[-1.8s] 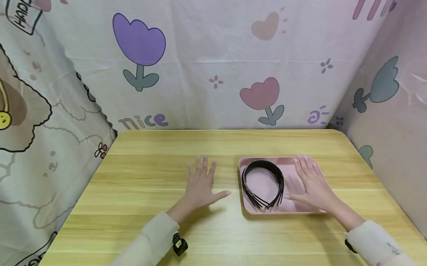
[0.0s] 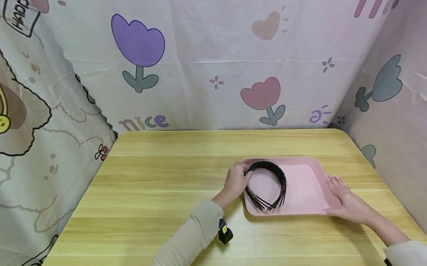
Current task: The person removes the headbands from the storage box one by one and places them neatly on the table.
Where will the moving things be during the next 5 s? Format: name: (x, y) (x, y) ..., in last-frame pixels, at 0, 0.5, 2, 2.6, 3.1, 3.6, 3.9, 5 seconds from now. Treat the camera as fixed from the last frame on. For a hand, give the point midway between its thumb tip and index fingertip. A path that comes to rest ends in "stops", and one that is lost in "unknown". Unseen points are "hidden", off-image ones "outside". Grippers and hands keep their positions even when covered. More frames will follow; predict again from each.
black toothed headband: (265, 181) (265, 181) (259, 177) (244, 169) (230, 163) (223, 163) stops
left hand: (247, 172) (247, 172) (240, 166) (227, 157) (215, 152) (208, 152) stops

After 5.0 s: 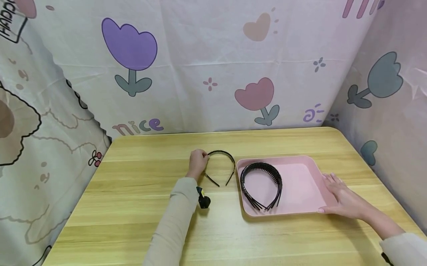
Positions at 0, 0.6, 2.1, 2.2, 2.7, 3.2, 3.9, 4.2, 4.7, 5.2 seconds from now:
left hand: (204, 157) (201, 154) (215, 158) (216, 159) (225, 163) (237, 168) (246, 168) stops

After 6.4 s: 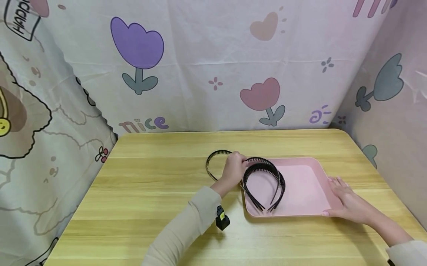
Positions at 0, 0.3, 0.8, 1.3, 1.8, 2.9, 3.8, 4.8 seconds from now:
black toothed headband: (260, 179) (253, 178) (241, 174) (228, 171) (213, 168) (190, 165) (185, 169) (185, 169)
left hand: (244, 163) (238, 160) (229, 157) (216, 154) (201, 152) (177, 151) (172, 156) (172, 154)

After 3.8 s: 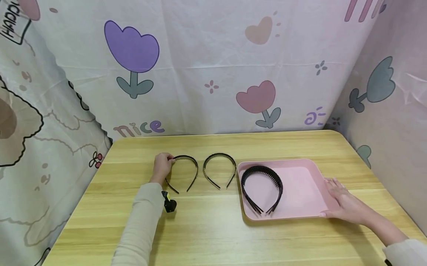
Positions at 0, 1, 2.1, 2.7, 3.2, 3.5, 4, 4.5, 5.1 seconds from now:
left hand: (168, 160) (168, 157) (178, 155) (190, 157) (202, 162) (209, 165) (220, 166) (231, 167) (244, 168)

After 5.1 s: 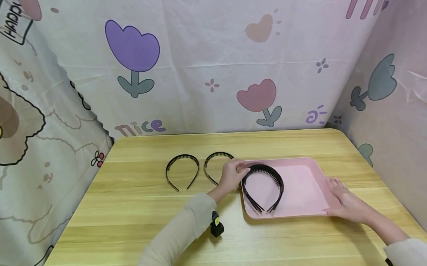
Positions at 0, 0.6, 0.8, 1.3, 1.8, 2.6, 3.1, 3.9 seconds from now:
black toothed headband: (263, 186) (263, 186) (263, 186) (263, 186) (263, 185) (262, 184) (257, 182) (244, 180)
left hand: (245, 167) (251, 168) (251, 169) (248, 169) (249, 167) (248, 165) (243, 163) (233, 161)

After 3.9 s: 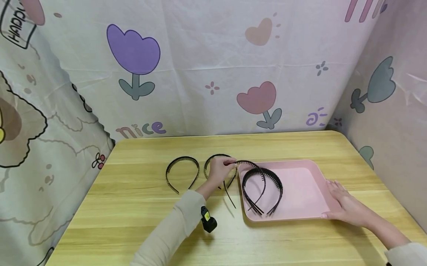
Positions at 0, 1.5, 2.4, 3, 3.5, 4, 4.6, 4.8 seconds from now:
black toothed headband: (244, 182) (203, 181) (181, 180) (167, 183) (153, 182) (146, 182) (146, 179) (146, 178)
left hand: (233, 163) (192, 163) (169, 164) (154, 167) (141, 166) (133, 166) stops

